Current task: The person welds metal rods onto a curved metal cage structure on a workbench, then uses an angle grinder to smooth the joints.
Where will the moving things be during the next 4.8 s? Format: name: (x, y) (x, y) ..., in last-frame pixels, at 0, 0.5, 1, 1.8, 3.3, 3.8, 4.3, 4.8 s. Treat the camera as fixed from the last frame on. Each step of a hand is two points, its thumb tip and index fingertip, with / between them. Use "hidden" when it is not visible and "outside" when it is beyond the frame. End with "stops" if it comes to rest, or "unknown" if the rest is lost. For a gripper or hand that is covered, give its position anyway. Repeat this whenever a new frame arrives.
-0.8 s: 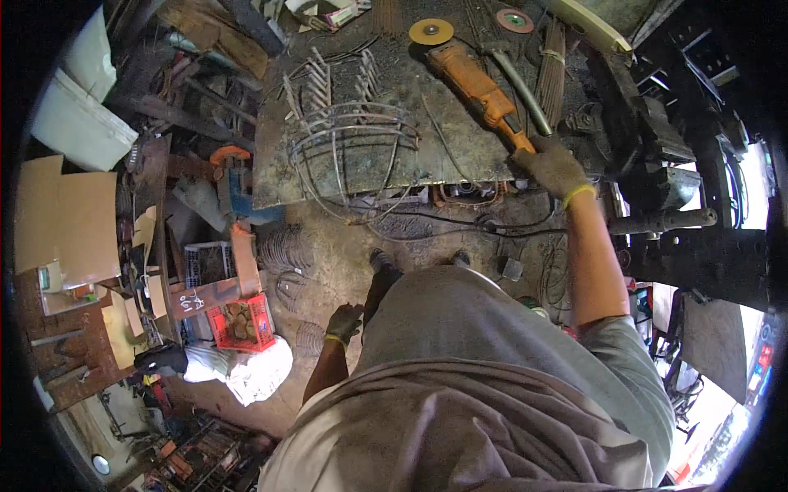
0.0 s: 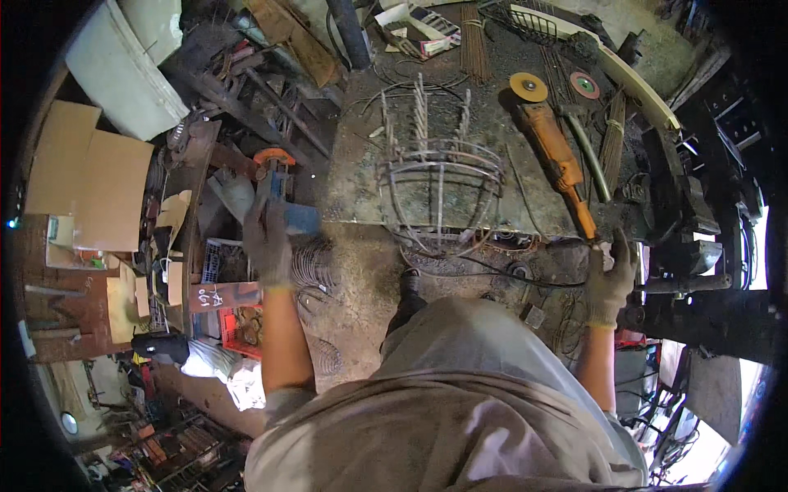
left hand: (276, 208)/(272, 202) (382, 90)/(379, 78) (371, 63)/(371, 55) (385, 206)/(378, 192) (378, 200)/(376, 189) (376, 201)/(372, 189) (381, 208)/(377, 197) (388, 205)/(382, 200)
right hand: (595, 246)/(617, 228) (545, 331)/(562, 321) (521, 326)/(540, 316) (505, 213)/(509, 202) (540, 207)/(542, 192) (514, 210)/(517, 200) (526, 206)/(529, 198) (535, 202)/(540, 193)

